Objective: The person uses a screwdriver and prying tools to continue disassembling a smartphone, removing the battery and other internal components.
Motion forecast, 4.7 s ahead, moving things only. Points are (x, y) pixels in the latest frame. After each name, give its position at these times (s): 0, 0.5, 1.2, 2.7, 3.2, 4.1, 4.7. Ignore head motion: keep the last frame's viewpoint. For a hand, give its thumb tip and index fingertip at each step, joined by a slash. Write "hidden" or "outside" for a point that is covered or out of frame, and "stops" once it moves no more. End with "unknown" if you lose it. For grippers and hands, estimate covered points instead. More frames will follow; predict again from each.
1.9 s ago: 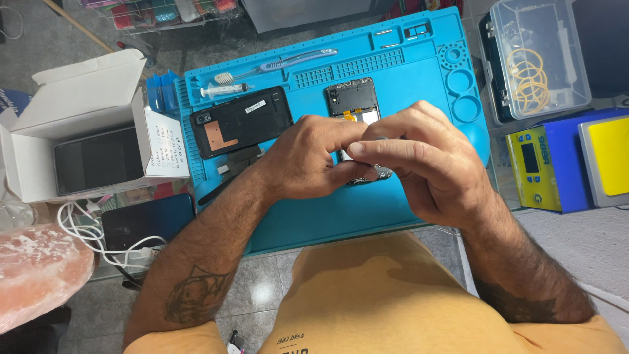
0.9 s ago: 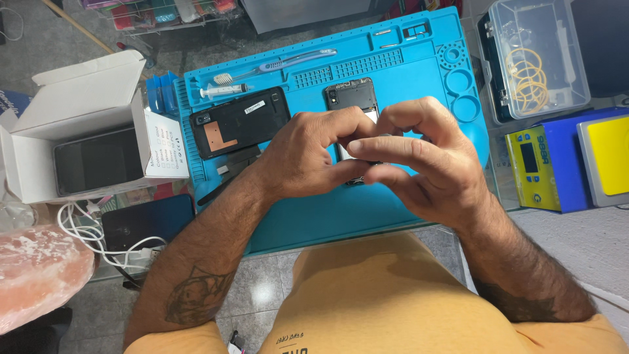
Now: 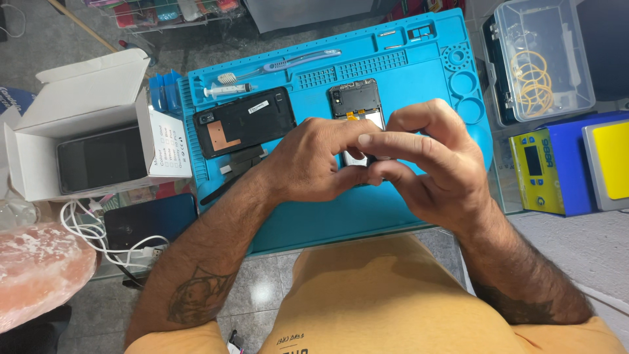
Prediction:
black and grey precision screwdriver: (371, 156) (364, 144) (321, 100) (290, 71) (292, 73) (302, 73) (304, 73)
left hand: (385, 176)/(375, 156) (379, 164)/(383, 159) (355, 118)/(357, 109) (329, 85)/(327, 76) (332, 88)/(329, 79) (335, 90)/(332, 80) (337, 92)/(334, 79)
right hand: (375, 171)/(369, 134) (400, 143)/(393, 131) (369, 159)/(387, 172) (453, 52)/(444, 55) (401, 50)/(399, 51) (370, 58)/(374, 54) (376, 57)/(371, 59)

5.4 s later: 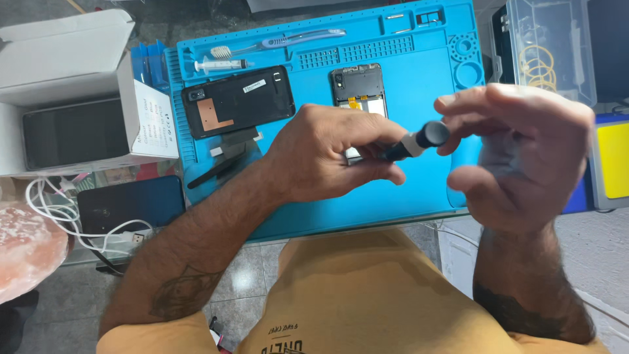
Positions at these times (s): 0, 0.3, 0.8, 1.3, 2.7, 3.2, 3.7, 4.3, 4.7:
black and grey precision screwdriver: (411, 146) (399, 157) (388, 158) (386, 156) (371, 160) (390, 158) (383, 165) (348, 178) (343, 177)
opened smartphone with exposed battery: (363, 110) (363, 110) (363, 114) (363, 113) (357, 111) (340, 128) (346, 119) (346, 114) (341, 117)
left hand: (405, 181)/(413, 152) (400, 178)/(395, 158) (399, 183)/(380, 167) (397, 180)/(376, 163) (386, 175)/(372, 179) (356, 191)/(381, 129) (331, 172)/(374, 166) (341, 166)/(373, 163) (339, 191)/(364, 177)
right hand: (460, 184)/(496, 87) (391, 188)/(430, 142) (376, 175)/(401, 143) (376, 173)/(398, 142) (391, 175)/(378, 154) (369, 170)/(390, 143) (364, 177)/(391, 146) (380, 190)/(351, 188) (375, 180)/(349, 174)

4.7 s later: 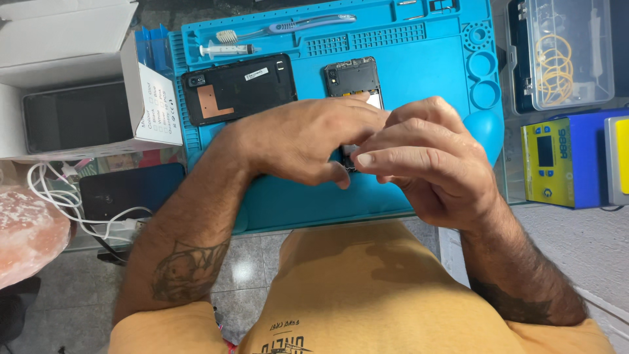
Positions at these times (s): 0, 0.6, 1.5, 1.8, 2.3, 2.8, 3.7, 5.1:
black and grey precision screwdriver: (358, 164) (388, 150) (386, 159) (380, 161) (376, 159) (380, 159) (385, 145) (382, 165)
left hand: (349, 181)/(377, 167) (372, 166)/(374, 169) (383, 183)/(375, 165) (382, 179)/(387, 167) (386, 181)/(365, 159) (379, 173)/(378, 166) (390, 172)/(382, 170) (388, 191)/(356, 159)
right hand: (392, 169)/(364, 161) (400, 169)/(367, 161) (390, 168)/(383, 144) (415, 148)/(379, 148) (375, 176)/(376, 143) (394, 173)/(376, 144) (398, 164)/(366, 157) (372, 193)/(374, 147)

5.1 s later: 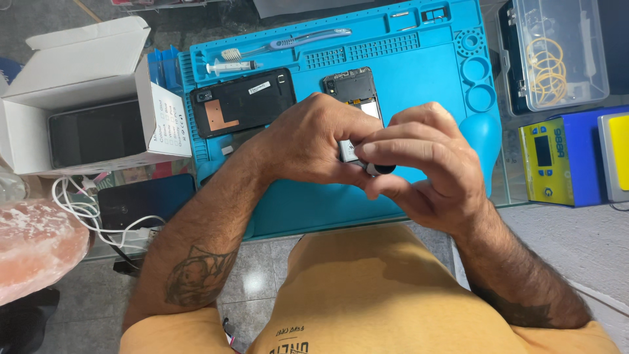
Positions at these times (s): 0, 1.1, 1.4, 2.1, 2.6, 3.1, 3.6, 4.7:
black and grey precision screwdriver: (378, 168) (382, 152) (375, 159) (336, 99) (316, 65) (311, 63) (314, 66) (319, 67)
opened smartphone with exposed battery: (357, 110) (355, 111) (354, 119) stops
left hand: (385, 192)/(354, 164) (381, 183)/(407, 146) (378, 194)/(367, 162) (377, 147)/(359, 115) (371, 109)/(344, 81) (368, 106)/(342, 79) (369, 106)/(345, 83) (373, 109)/(348, 83)
right hand: (368, 194)/(369, 151) (400, 154)/(396, 118) (374, 172)/(388, 161) (366, 168)/(375, 168) (371, 158)/(368, 160) (364, 156)/(368, 162) (364, 162)/(368, 161) (369, 169)/(364, 165)

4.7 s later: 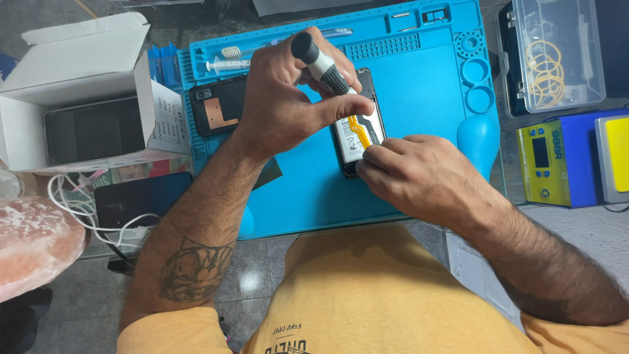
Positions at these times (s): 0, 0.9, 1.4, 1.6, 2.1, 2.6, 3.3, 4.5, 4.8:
black and grey precision screwdriver: (321, 66) (322, 67) (321, 67) (321, 68) (321, 68) (321, 67) (296, 52) (292, 37) (296, 36)
left hand: (375, 108)/(350, 82) (376, 111)/(349, 84) (376, 107)/(349, 83) (376, 109)/(349, 83) (375, 106)/(348, 84) (374, 108)/(348, 83) (360, 79)/(332, 62) (352, 64)/(326, 49) (352, 72)/(327, 51)
right hand: (369, 169)/(364, 164) (366, 163)/(367, 160) (368, 168)/(373, 166) (372, 165)/(371, 167) (362, 161)/(361, 156) (364, 163)/(363, 156) (426, 102)/(430, 94) (387, 48)/(385, 42) (406, 24)/(402, 24)

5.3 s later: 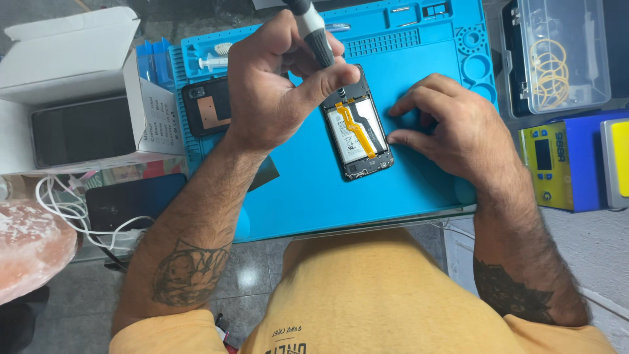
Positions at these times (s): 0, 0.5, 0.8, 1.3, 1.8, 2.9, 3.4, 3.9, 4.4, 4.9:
black and grey precision screwdriver: (312, 25) (393, 106) (401, 150) (403, 140) (400, 140) (403, 139) (392, 152) (396, 151) (391, 149) (404, 143)
opened smartphone with exposed battery: (355, 124) (355, 124) (351, 110) (350, 107) (349, 103) stops
left hand: (355, 75)/(327, 56) (405, 162)/(398, 120) (409, 175)/(383, 154) (408, 170)/(386, 149) (403, 169)/(386, 148) (404, 161)/(386, 150) (400, 167)/(375, 149) (394, 171)/(382, 153) (403, 163)/(391, 150) (402, 165)/(392, 146)
right hand: (390, 140)/(395, 114) (434, 152)/(434, 83) (394, 175)/(421, 133) (390, 154)/(423, 124) (387, 149)/(418, 126) (387, 161)/(422, 128) (392, 171)/(407, 146) (391, 191)/(400, 140) (390, 185)/(391, 149) (386, 177)/(398, 152)

